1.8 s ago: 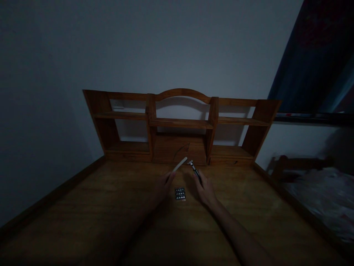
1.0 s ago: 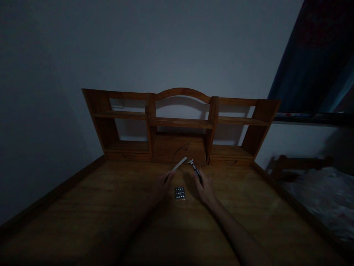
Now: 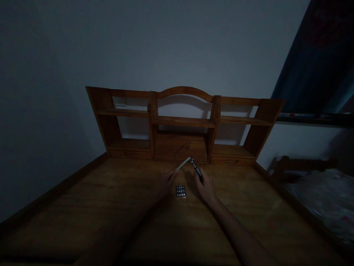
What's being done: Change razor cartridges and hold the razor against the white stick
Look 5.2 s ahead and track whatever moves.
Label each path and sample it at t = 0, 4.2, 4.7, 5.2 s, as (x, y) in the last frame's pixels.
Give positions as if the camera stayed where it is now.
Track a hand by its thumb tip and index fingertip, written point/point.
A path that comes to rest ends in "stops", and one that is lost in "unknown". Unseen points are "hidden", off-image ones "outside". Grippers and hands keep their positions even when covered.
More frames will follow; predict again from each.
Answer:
white toothbrush-like stick: (181, 166) (166, 161) (175, 159) (176, 162)
silver and black razor: (197, 169) (178, 172) (192, 166) (191, 167)
left hand: (177, 172)/(180, 175) (174, 166)/(178, 175) (173, 167)/(177, 166) (174, 169)/(177, 167)
right hand: (196, 174)/(195, 176) (187, 181)/(183, 177) (194, 172)/(191, 175) (195, 173)/(192, 171)

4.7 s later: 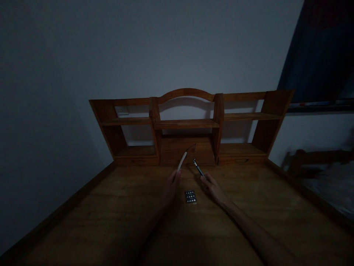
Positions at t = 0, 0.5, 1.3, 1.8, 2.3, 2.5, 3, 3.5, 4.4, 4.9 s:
white toothbrush-like stick: (181, 163) (183, 167) (187, 168) (187, 168) (188, 168) (186, 169) (187, 169) (186, 170) stops
left hand: (180, 172)/(184, 171) (181, 175)/(184, 171) (186, 176)/(189, 175) (185, 176)/(190, 175) (186, 176)/(190, 174) (185, 176)/(189, 175) (185, 176)/(189, 175) (183, 177)/(185, 174) stops
right hand: (202, 176)/(199, 179) (203, 177)/(200, 175) (206, 176)/(203, 171) (205, 177)/(202, 172) (205, 176)/(203, 173) stops

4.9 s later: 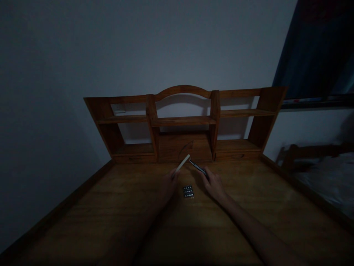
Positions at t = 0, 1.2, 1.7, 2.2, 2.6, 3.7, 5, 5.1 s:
right hand: (202, 173)/(200, 170) (206, 168)/(202, 172) (206, 168)/(203, 175) (204, 166)/(208, 177) (202, 167)/(206, 179) stops

